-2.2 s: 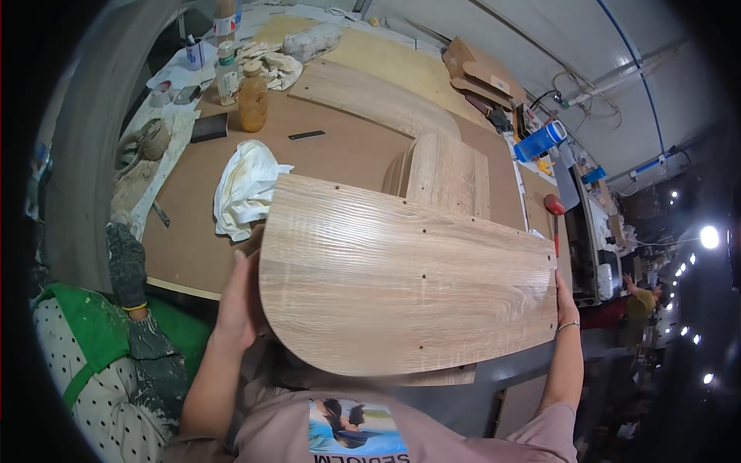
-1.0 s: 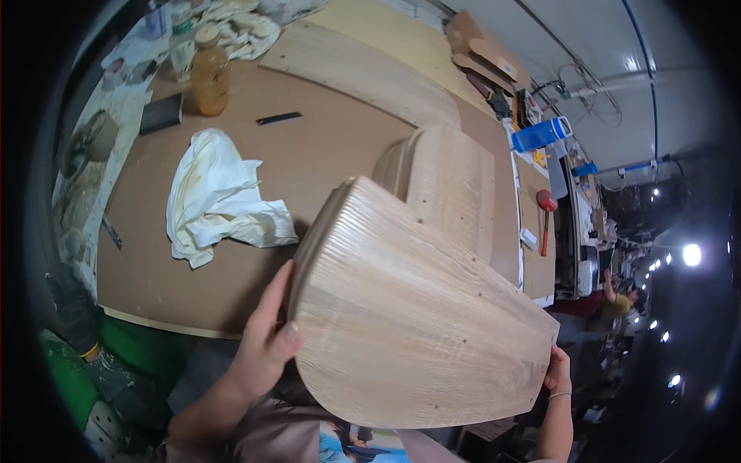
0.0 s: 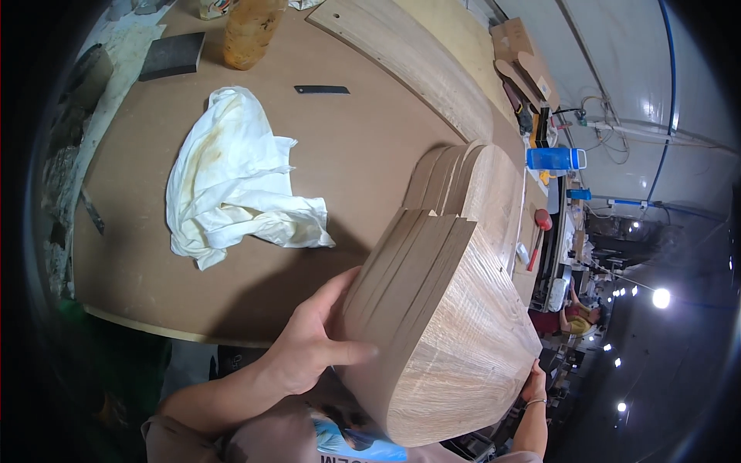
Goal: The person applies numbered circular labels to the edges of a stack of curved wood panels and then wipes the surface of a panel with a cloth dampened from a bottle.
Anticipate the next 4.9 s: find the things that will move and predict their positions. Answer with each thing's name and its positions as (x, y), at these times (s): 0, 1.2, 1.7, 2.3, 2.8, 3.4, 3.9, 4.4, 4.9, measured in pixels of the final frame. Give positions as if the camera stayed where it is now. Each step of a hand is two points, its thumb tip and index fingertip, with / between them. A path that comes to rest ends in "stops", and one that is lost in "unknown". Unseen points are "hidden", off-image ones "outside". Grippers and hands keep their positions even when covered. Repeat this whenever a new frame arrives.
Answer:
stack of curved wood panels: (446, 326) (443, 339) (424, 317) (425, 319) (409, 330) stops
stained white cloth: (237, 182) (237, 182) (237, 182) (237, 182) (237, 182) (283, 217) (237, 197) (202, 152) (224, 165)
plastic bottle of amber liquid: (251, 32) (251, 32) (251, 32) (251, 32) (251, 32) (251, 32) (251, 32) (258, 14) (289, 87)
left hand: (379, 355)/(371, 273) (351, 286)/(380, 289) (355, 314)/(382, 310) (357, 316)/(377, 308) (270, 246)/(283, 221) (256, 156)/(290, 156) (177, 192)/(205, 174) (149, 146)/(166, 115) (170, 117)/(199, 106)
right hand: (538, 356)/(520, 354) (553, 335)/(551, 325) (532, 298)/(512, 304) (533, 300)/(515, 306) (523, 295)/(509, 309) (365, 247)/(407, 127) (295, 125)/(304, 84) (233, 45)/outside (286, 96)/(277, 73)

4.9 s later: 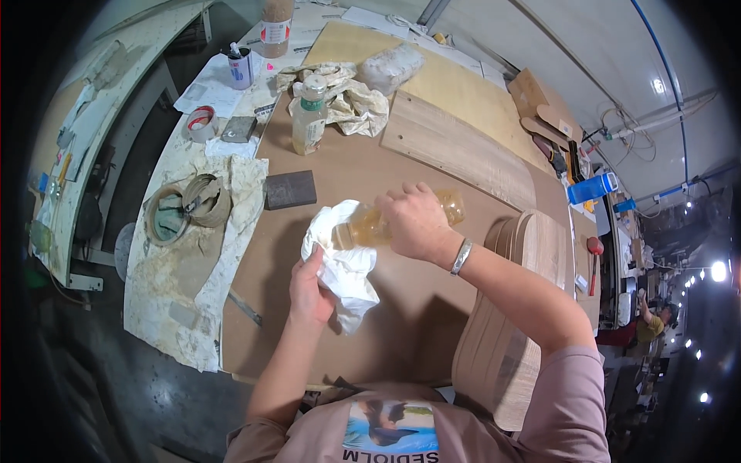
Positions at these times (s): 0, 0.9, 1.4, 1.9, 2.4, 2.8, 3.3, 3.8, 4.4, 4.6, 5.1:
stained white cloth: (344, 266) (342, 268) (346, 267) (346, 262) (346, 268) (409, 299) (482, 346) (498, 305) (484, 301) (477, 375) (518, 302)
plastic bottle of amber liquid: (399, 220) (410, 206) (418, 207) (407, 199) (368, 155) (364, 161) stops
left hand: (319, 246)/(333, 234) (315, 246)/(327, 236) (318, 245)/(332, 236) (312, 246)/(328, 237) (315, 261)/(327, 251) (399, 317)/(410, 296) (469, 355)/(485, 342) (477, 324)/(495, 312) (476, 304)/(487, 291) (466, 397)/(492, 372) (497, 345)/(515, 313)
right hand: (400, 227)/(389, 211) (402, 211)/(397, 199) (409, 207)/(405, 199) (397, 199)/(397, 188) (354, 175)/(366, 134) (518, 247)/(520, 227) (541, 288)/(533, 308) (547, 295)/(536, 303) (542, 288)/(536, 302) (543, 288)/(543, 312) (546, 284)/(539, 309)

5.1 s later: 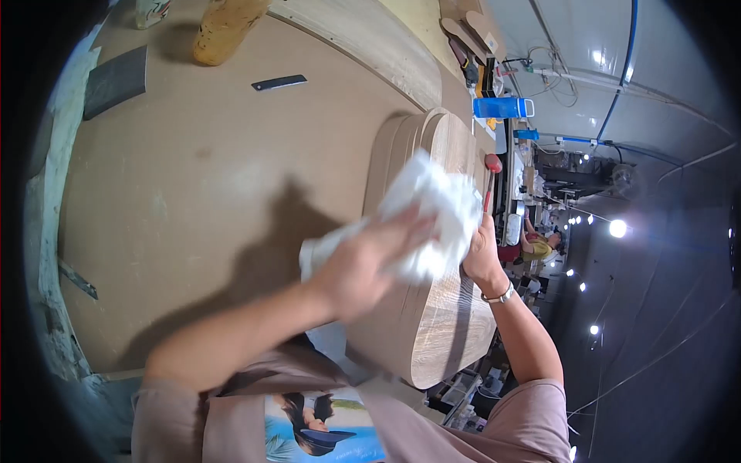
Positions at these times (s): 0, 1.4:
stained white cloth: (423, 220) (347, 275)
left hand: (403, 286)/(429, 243) (325, 325)/(345, 293)
right hand: (464, 202)/(449, 231) (472, 184)/(473, 220)

